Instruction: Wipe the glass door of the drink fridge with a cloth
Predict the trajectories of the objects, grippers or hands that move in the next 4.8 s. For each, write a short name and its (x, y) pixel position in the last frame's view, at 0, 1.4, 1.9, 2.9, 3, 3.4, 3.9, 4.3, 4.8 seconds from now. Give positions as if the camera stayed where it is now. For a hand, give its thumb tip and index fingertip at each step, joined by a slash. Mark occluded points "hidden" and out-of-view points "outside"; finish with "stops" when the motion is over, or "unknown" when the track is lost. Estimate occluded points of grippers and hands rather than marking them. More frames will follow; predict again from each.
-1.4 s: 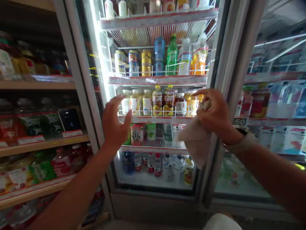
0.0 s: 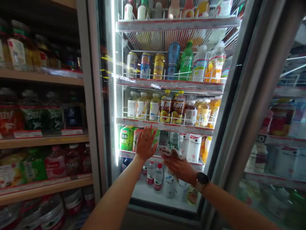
grey cleaning cloth: (171, 155) (175, 133) (167, 172) (165, 174) (162, 167) (174, 141) (162, 175) (165, 144) (164, 175)
left hand: (157, 142)/(156, 130) (151, 159)/(151, 149) stops
right hand: (172, 163)/(161, 160) (167, 138)/(162, 136) (165, 181)/(157, 178) (162, 182)/(156, 179) (163, 173)/(158, 171) (168, 147)/(165, 145) (161, 182)/(156, 180) (165, 148)/(160, 146) (162, 182)/(156, 178)

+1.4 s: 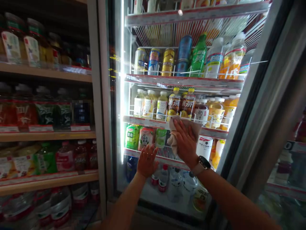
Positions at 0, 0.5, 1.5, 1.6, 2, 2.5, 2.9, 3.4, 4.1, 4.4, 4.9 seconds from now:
grey cleaning cloth: (184, 133) (173, 174) (171, 176) (169, 168) (182, 142) (168, 177) (173, 145) (170, 177) (164, 173) (178, 161) (164, 172)
right hand: (175, 138)/(169, 136) (171, 184)/(163, 180) (167, 184)/(161, 181) (169, 175)/(163, 172) (175, 148)/(172, 145) (166, 184)/(162, 182) (173, 149)/(167, 146) (168, 185)/(162, 180) (164, 178)/(161, 165) (175, 167)/(171, 158) (165, 177)/(158, 171)

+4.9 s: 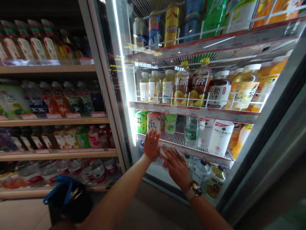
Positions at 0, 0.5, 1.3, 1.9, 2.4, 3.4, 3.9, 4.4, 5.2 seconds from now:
grey cleaning cloth: (168, 155) (203, 143) (215, 145) (177, 153) (171, 159) (170, 166) (219, 151) (172, 164) (170, 164)
left hand: (162, 145)/(159, 134) (162, 145)/(159, 134) (161, 144)/(159, 133) (163, 153)/(160, 143) (167, 156)/(161, 143) (168, 164)/(161, 144) (168, 166)/(161, 144) (167, 163)/(161, 144) (165, 161)/(161, 145)
right hand: (169, 160)/(162, 154) (188, 149)/(191, 139) (198, 150)/(203, 139) (179, 159)/(171, 149) (173, 166)/(165, 157) (174, 173)/(164, 166) (203, 156)/(206, 146) (176, 174)/(165, 165) (176, 173)/(165, 165)

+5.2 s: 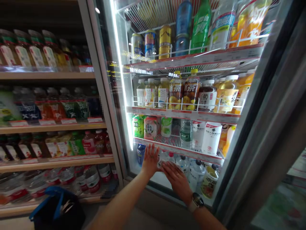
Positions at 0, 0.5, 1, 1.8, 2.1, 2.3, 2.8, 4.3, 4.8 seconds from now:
grey cleaning cloth: (167, 166) (202, 148) (188, 153) (178, 162) (194, 156) (232, 147) (180, 164) (220, 147) (179, 161)
left hand: (163, 164)/(158, 148) (164, 168)/(158, 148) (174, 155)/(165, 134) (172, 157)/(166, 135) (171, 161)/(166, 135) (171, 161)/(165, 136) (171, 158)/(166, 136) (169, 163)/(166, 136) (168, 156)/(166, 137)
right hand: (173, 174)/(162, 167) (193, 157)/(192, 146) (186, 161)/(181, 152) (180, 170)/(171, 162) (192, 163)/(185, 154) (217, 154)/(223, 143) (181, 171)/(172, 166) (208, 155)/(211, 146) (181, 168)/(172, 161)

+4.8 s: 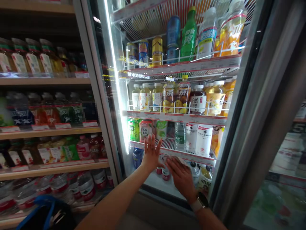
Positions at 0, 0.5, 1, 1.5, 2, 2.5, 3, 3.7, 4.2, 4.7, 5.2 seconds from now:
grey cleaning cloth: (173, 163) (206, 150) (181, 161) (190, 152) (174, 156) (205, 146) (173, 165) (216, 148) (173, 166) (219, 148) (171, 167)
left hand: (163, 159)/(160, 139) (165, 166)/(160, 140) (165, 165)/(160, 139) (164, 166)/(160, 140) (165, 164)/(160, 140) (164, 165)/(160, 140) (162, 157)/(160, 141) (165, 165)/(160, 141) (164, 161)/(160, 141) unknown
right hand: (175, 170)/(166, 163) (194, 157)/(193, 148) (177, 167)/(170, 159) (187, 159)/(180, 150) (174, 162)/(167, 154) (196, 154)/(193, 144) (171, 171)/(161, 164) (202, 154)/(206, 144) (172, 174)/(163, 170) (204, 154)/(205, 143) (170, 175)/(161, 170)

